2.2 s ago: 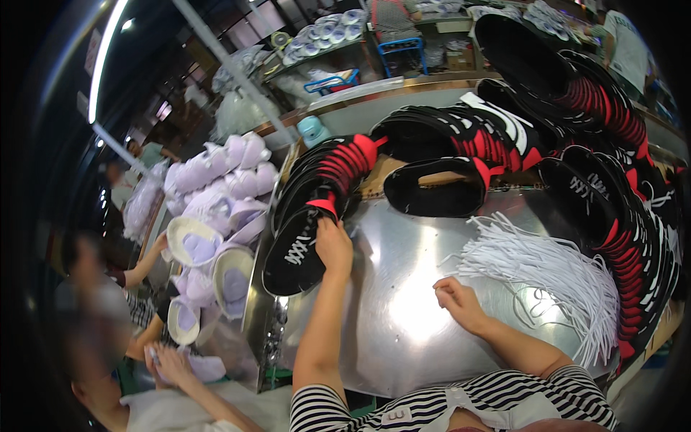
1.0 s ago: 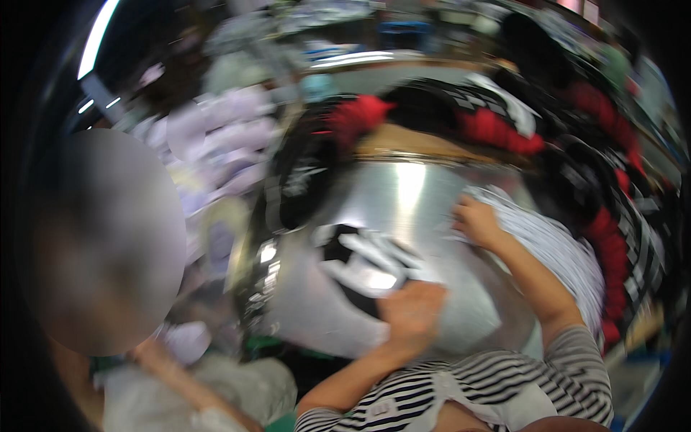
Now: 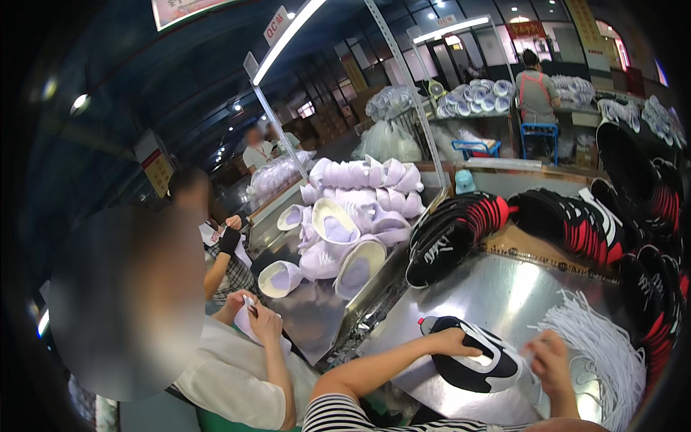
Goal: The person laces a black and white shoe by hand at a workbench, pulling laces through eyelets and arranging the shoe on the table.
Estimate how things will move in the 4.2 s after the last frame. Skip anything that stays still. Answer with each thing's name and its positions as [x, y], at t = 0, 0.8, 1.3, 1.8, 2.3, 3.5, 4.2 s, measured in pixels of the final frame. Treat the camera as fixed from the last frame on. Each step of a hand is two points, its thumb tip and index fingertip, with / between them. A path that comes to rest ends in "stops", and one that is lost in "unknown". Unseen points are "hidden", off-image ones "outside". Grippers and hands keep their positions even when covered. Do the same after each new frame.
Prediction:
black and white shoe upper with red heel tab: [475, 354] [483, 327] [480, 330] [456, 343] [457, 339] [477, 315] [485, 318]
white shoelace: [523, 369] [499, 347] [497, 351] [490, 351] [506, 368] [494, 337] [496, 366]
small gray lacing tool: hidden [513, 341] hidden hidden hidden [506, 339] [543, 386]
left hand: [479, 356]/[477, 343] [486, 334]/[494, 333] [491, 340]/[495, 337] [479, 356]/[486, 351] [488, 345]/[492, 345] [478, 344]/[481, 335] [478, 335]/[477, 327]
right hand: [534, 344]/[537, 345] [498, 340]/[497, 344] [501, 348]/[505, 347] [497, 349]/[498, 346] [533, 340]/[534, 329] [491, 342]/[495, 347] [524, 392]/[526, 389]

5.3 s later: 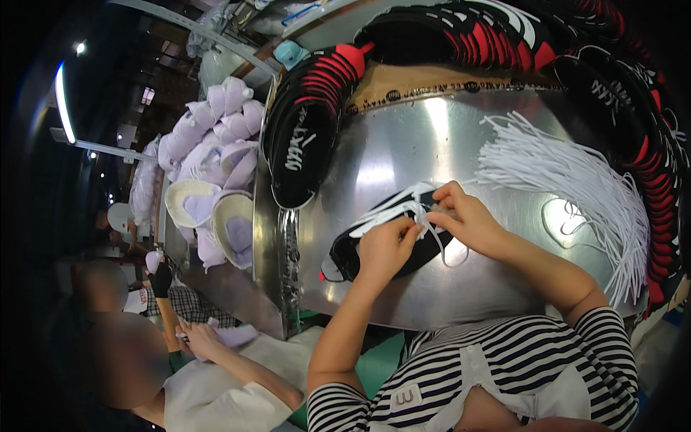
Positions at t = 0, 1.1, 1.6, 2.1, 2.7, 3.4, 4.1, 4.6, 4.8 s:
black and white shoe upper with red heel tab: [389, 230] [387, 236] [383, 237] [389, 243] [392, 247] [420, 226] [455, 222] stops
white shoelace: [430, 228] [438, 236] [431, 249] [432, 252] [432, 267] [414, 223] [417, 219] [449, 223] [483, 233]
small gray lacing tool: hidden hidden [469, 192] [466, 208] [471, 211] [493, 200] [523, 207] [523, 183] [546, 183]
left hand: [420, 228]/[415, 230] [417, 248]/[420, 233] [418, 251]/[419, 234] [425, 244]/[428, 245] [408, 245]/[411, 244] [335, 214]/[330, 216] [333, 210]/[333, 209] [420, 238]/[419, 237] [468, 230]/[466, 225]
right hand: [430, 216]/[437, 204] [463, 235]/[465, 221] [455, 221]/[461, 187] [448, 232]/[456, 202] [448, 229]/[458, 210] [472, 209]/[483, 196] [508, 215]/[518, 207] [499, 181]/[500, 175] [520, 182]/[509, 177]

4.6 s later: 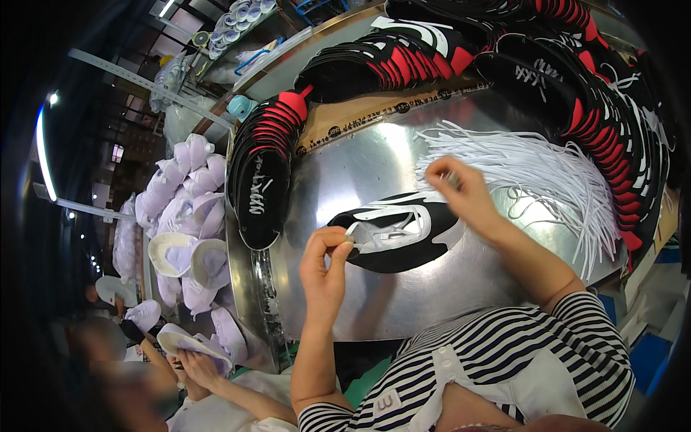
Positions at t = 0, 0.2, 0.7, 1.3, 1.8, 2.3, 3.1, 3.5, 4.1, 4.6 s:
black and white shoe upper with red heel tab: [392, 232] [392, 232] [380, 235] [385, 242] [384, 243] [386, 248] [387, 249] [376, 258] [373, 250] [374, 242]
white shoelace: [387, 231] [418, 233] [420, 232] [413, 242] [411, 242] [417, 243] [410, 230] [379, 253] [396, 238] [393, 240]
small gray lacing tool: [452, 180] [471, 174] [434, 206] [418, 225] hidden hidden hidden hidden hidden hidden
left hand: [364, 250]/[363, 249] [403, 233]/[401, 229] [378, 239]/[374, 235] [394, 236]/[395, 236] [391, 239]/[390, 241] [405, 242]/[401, 237] [398, 233]/[391, 218] [371, 258]/[373, 259] [391, 268]/[385, 265] [390, 261]/[377, 258]
right hand: [428, 184]/[429, 179] [445, 181]/[436, 179] [413, 217]/[411, 211] [405, 234]/[408, 216] [413, 237]/[413, 225] [411, 231]/[409, 218] [408, 206]/[400, 201] [409, 204]/[403, 197] [402, 204]/[397, 193] [410, 244]/[404, 230]

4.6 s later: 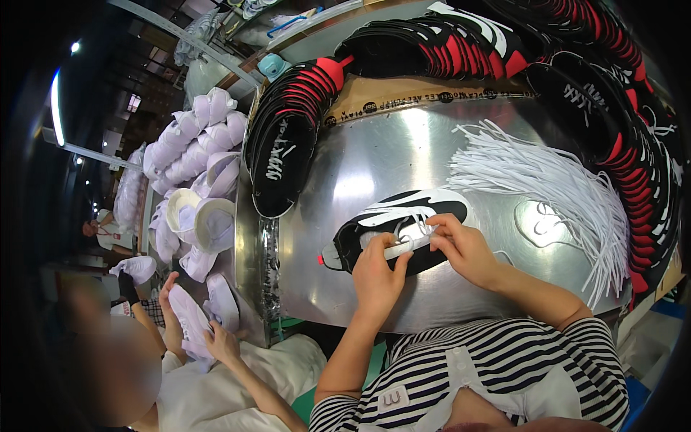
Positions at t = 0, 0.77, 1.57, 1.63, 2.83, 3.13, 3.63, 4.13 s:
black and white shoe upper with red heel tab: [396, 230] [392, 230] [409, 231] [410, 234] [418, 251] [415, 249] [414, 246] [409, 248]
white shoelace: [418, 231] [413, 232] [441, 246] [443, 248] [439, 257] [441, 256] [441, 254] [435, 261]
left hand: [410, 253]/[397, 246] [411, 250]/[400, 246] [431, 257]/[422, 256] [431, 258]/[423, 258] [409, 241]/[401, 223] [424, 246]/[408, 224] [425, 246]/[408, 226] [410, 245]/[408, 226]
right hand: [434, 239]/[431, 223] [422, 245]/[423, 234] [437, 233]/[437, 229] [438, 235]/[438, 229] [425, 236]/[418, 225] [427, 233]/[424, 219] [439, 243]/[441, 232] [432, 247]/[435, 239]

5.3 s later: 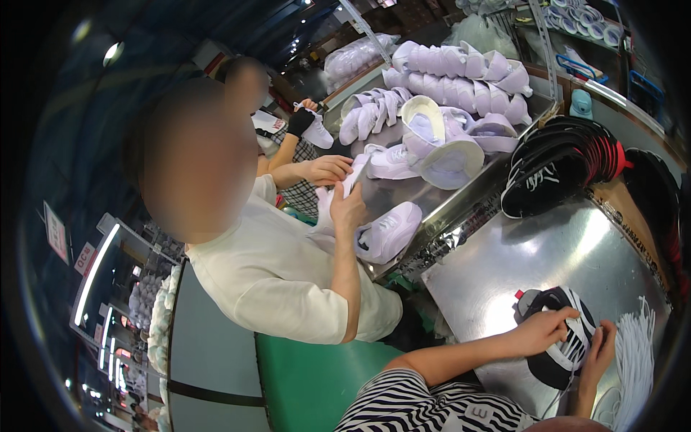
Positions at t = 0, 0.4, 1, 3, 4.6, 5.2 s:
black and white shoe upper with red heel tab: [556, 335] [557, 330] [557, 328] [565, 332] [546, 302] [549, 315]
white shoelace: [571, 347] [574, 339] [574, 341] [583, 346] [567, 308] [565, 332]
left hand: [563, 338]/[575, 319] [558, 357]/[565, 343] [560, 356]/[565, 347] [566, 351]/[569, 344] [540, 318]/[541, 311] [549, 349]/[551, 338]

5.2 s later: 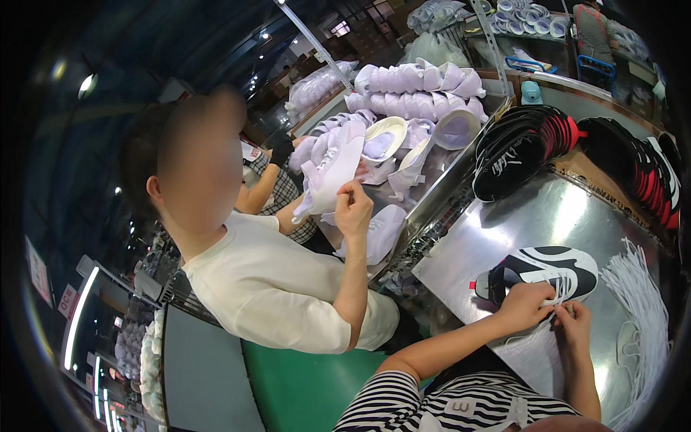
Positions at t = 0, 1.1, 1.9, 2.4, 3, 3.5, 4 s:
small gray lacing tool: hidden [567, 285] [565, 318] hidden hidden hidden hidden
left hand: [550, 307]/[548, 297] [536, 302]/[537, 291] [541, 301]/[534, 294] [542, 301]/[535, 294] [546, 313]/[545, 305] [546, 304]/[543, 295] [551, 305]/[549, 296]
right hand: [557, 309]/[557, 312] [555, 284]/[556, 279] [558, 317]/[565, 308] [553, 311]/[555, 307] [557, 307]/[561, 305] [591, 314]/[593, 302] [615, 204]/[613, 189]

